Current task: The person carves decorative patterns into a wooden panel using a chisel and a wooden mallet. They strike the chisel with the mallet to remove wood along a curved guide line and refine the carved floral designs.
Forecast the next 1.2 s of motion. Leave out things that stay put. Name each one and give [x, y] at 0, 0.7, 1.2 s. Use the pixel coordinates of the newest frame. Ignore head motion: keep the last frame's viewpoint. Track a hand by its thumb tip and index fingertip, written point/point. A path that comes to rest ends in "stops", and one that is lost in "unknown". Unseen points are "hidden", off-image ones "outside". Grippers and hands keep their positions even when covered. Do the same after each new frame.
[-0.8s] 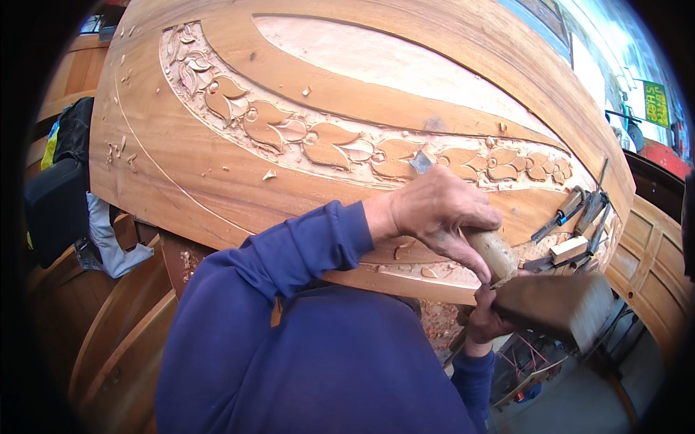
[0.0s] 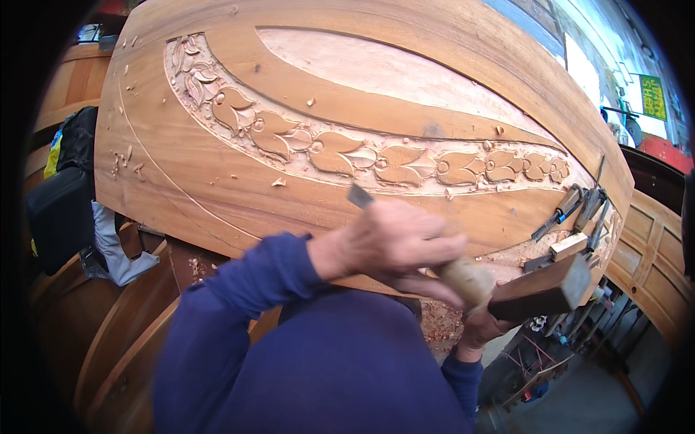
wooden-handled flat chisel: [421, 244] [487, 150] [450, 110]
dark wooden mallet: [538, 292] [614, 180] [531, 75]
left hand: [455, 298]/[464, 241] [529, 163]/[511, 113] [486, 108]/[451, 67]
right hand: [489, 287]/[526, 287] [571, 188]/[601, 172] [549, 147]/[568, 84]

